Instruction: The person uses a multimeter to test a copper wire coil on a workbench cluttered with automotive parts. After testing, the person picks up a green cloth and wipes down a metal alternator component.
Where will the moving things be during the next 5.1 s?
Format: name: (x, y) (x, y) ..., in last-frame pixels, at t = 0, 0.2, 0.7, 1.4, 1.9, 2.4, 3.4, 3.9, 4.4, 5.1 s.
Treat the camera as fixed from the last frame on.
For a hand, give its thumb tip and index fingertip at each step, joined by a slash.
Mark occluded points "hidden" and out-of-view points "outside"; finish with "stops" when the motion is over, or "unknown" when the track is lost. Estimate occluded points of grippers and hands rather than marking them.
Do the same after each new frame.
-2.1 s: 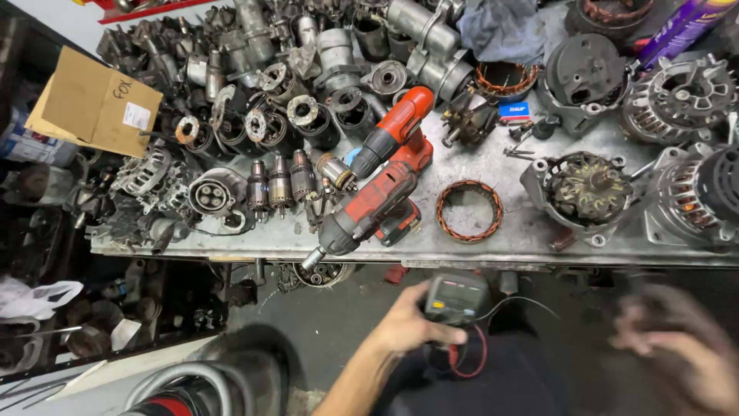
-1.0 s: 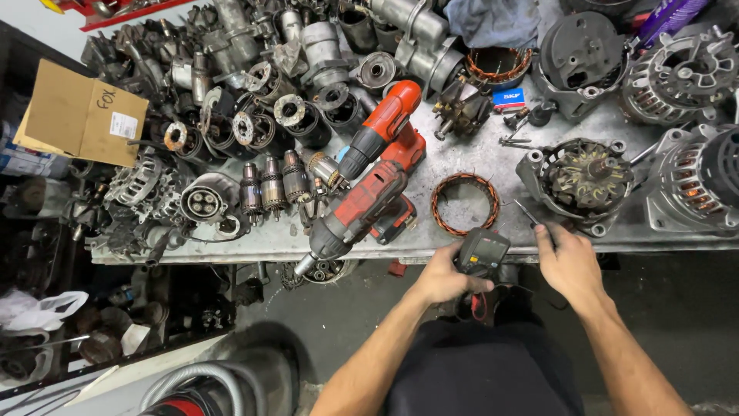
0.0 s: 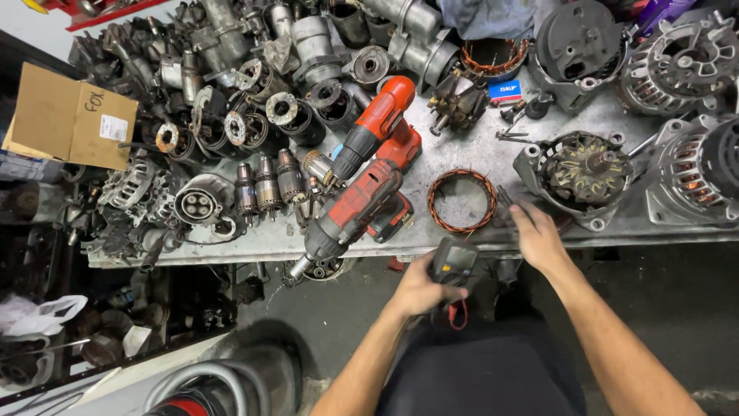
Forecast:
dark gray digital multimeter: (454, 263) (438, 277) (444, 273) (444, 272) (443, 271) (443, 273) (445, 275) (438, 269) (435, 266) (427, 262)
black test probe: (509, 202) (501, 220) (507, 252) (528, 230) (511, 224) (517, 209) (497, 192) (496, 191) (496, 192) (467, 185)
left hand: (464, 296)/(455, 256) (448, 306)/(441, 275) (450, 302)/(444, 265) (450, 306)/(445, 267) (449, 305)/(446, 267) (445, 305)/(439, 265) (447, 308)/(439, 263) (446, 300)/(438, 263) (445, 297)/(437, 260) (441, 293)/(433, 262)
right hand: (516, 207)/(518, 200) (508, 225)/(507, 221) (511, 262)/(518, 262) (528, 236)/(534, 233) (511, 229)/(516, 230) (520, 216)/(528, 210) (498, 197)/(514, 197) (498, 197)/(509, 190) (497, 198)/(507, 189) (466, 189)/(489, 189)

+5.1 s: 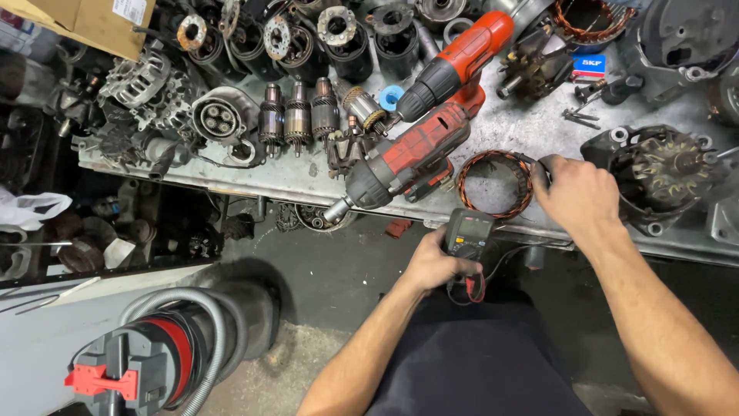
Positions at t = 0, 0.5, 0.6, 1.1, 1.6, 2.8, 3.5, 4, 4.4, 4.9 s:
dark gray digital multimeter: (468, 236) (457, 226) (456, 226) (471, 233) (471, 234) (472, 234) (454, 233) (450, 220) (446, 243) (472, 265)
black test probe: (533, 164) (534, 165) (533, 166) (546, 160) (516, 169) (555, 213) (560, 212) (528, 234) (554, 232) (561, 250)
red test probe: hidden (487, 218) (486, 218) hidden hidden hidden (479, 221) (476, 211) (476, 236) (508, 258)
left hand: (477, 270)/(471, 237) (478, 255)/(462, 225) (476, 252)/(460, 220) (484, 265)/(469, 229) (482, 266)/(467, 232) (484, 265)/(463, 227) (477, 258)/(458, 233) (471, 239)/(454, 213) (465, 266)/(448, 236) (483, 284)/(480, 250)
right hand: (533, 168)/(555, 174) (534, 172)/(552, 174) (533, 173)/(553, 175) (544, 166)/(562, 172) (513, 177)/(535, 180) (555, 217)/(562, 214) (541, 211)/(546, 216) (507, 238)/(531, 233) (529, 235)/(549, 227) (527, 253)/(537, 263)

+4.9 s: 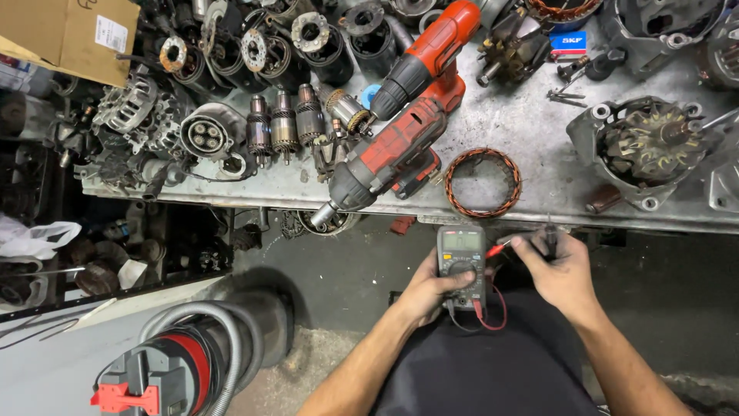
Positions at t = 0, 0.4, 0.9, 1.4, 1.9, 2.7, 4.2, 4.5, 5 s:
dark gray digital multimeter: (461, 260) (457, 253) (459, 257) (442, 259) (454, 237) (465, 223) (467, 226) (468, 225) (441, 224)
black test probe: (548, 237) (554, 224) (531, 233) (487, 217) (541, 224) (543, 215) (541, 211) (541, 210) (528, 227)
red test probe: (495, 250) (492, 247) (495, 254) (478, 256) (485, 229) (493, 213) (491, 211) (491, 211) (466, 210)
left hand: (472, 278)/(468, 244) (472, 271)/(458, 234) (475, 273)/(463, 240) (461, 279)/(447, 243) (478, 249)/(454, 223) (484, 240)/(450, 212) (481, 243)/(454, 212) (481, 242)/(455, 210) (461, 237)/(432, 218)
right hand: (515, 243)/(527, 252) (538, 232)/(538, 239) (520, 229)/(524, 209) (490, 237)/(486, 205) (540, 232)/(552, 217) (540, 217)/(549, 214) (542, 216)/(552, 213) (542, 214)/(549, 211) (525, 231)/(534, 226)

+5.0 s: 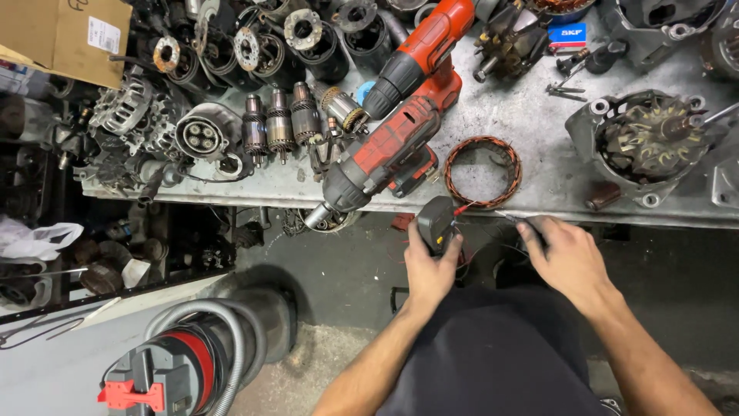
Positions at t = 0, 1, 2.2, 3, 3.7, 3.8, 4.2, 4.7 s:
dark gray digital multimeter: (436, 224) (417, 225) (446, 259) (483, 257) (486, 252) stops
black test probe: (525, 225) (527, 236) (496, 234) (545, 216) (538, 206) (539, 206) (508, 206) (490, 195)
red test probe: (462, 209) (443, 211) (476, 241) (477, 228) stops
left hand: (457, 237)/(428, 217) (443, 235)/(410, 218) (456, 271)/(438, 235) (470, 283)/(467, 245) (472, 280)/(467, 251) (472, 278)/(466, 247) stops
right hand: (521, 230)/(532, 224) (522, 239)/(533, 231) (484, 239)/(489, 225) (546, 216)/(551, 209) (536, 211)/(544, 204) (537, 209)/(545, 202) (494, 210)/(501, 201) (487, 204)/(494, 196)

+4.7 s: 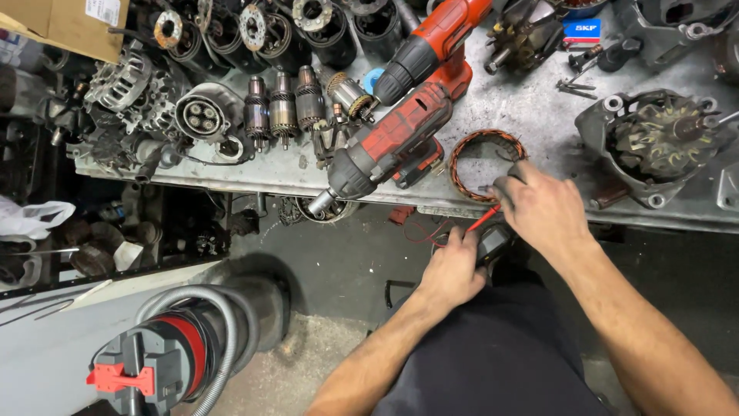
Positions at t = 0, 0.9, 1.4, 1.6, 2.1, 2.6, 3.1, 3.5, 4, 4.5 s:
dark gray digital multimeter: (492, 243) (486, 245) (487, 246) (487, 246) (484, 245) (462, 242) (470, 247) stops
black test probe: (499, 190) (557, 169) (539, 146) (540, 148) (553, 147) (541, 214) (531, 226) (544, 219) (576, 188) (559, 172)
red test probe: (482, 220) (481, 219) (481, 219) (481, 220) (480, 219) (454, 215) (460, 216) stops
left hand: (474, 272)/(470, 236) (478, 271)/(468, 234) (478, 273)/(467, 234) (479, 272)/(472, 234) (472, 273)/(464, 236) (458, 267)/(444, 235) (461, 274)/(452, 235) stops
right hand: (496, 199)/(502, 191) (555, 173)/(561, 167) (536, 152)/(540, 143) (540, 154)/(544, 145) (557, 148)/(561, 144) (542, 218)/(551, 208) (524, 231)/(529, 221) (543, 215)/(550, 209) (581, 193)/(585, 190) (559, 173)/(567, 169)

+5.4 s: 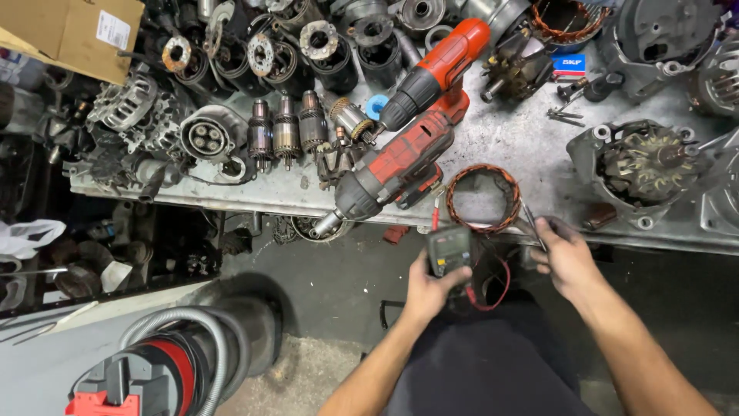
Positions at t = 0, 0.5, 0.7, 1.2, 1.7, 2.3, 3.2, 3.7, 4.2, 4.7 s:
dark gray digital multimeter: (450, 254) (458, 224) (486, 274) (502, 267) (506, 269) (492, 262) (503, 273) (449, 270) (457, 265) (441, 231)
black test probe: (535, 226) (536, 218) (539, 225) (541, 223) (533, 222) (536, 215) stops
red test probe: (435, 217) (438, 200) (474, 237) (489, 237) (496, 240) (480, 238) (494, 245) (437, 246) (441, 235) (426, 208)
left hand: (472, 273)/(456, 245) (480, 239)/(458, 220) (493, 289)/(474, 251) (505, 295)/(489, 255) (504, 294)/(492, 258) (492, 287)/(477, 252) (497, 298)/(491, 260) (468, 289)/(445, 260) (463, 286)/(445, 253) (443, 252)/(426, 225)

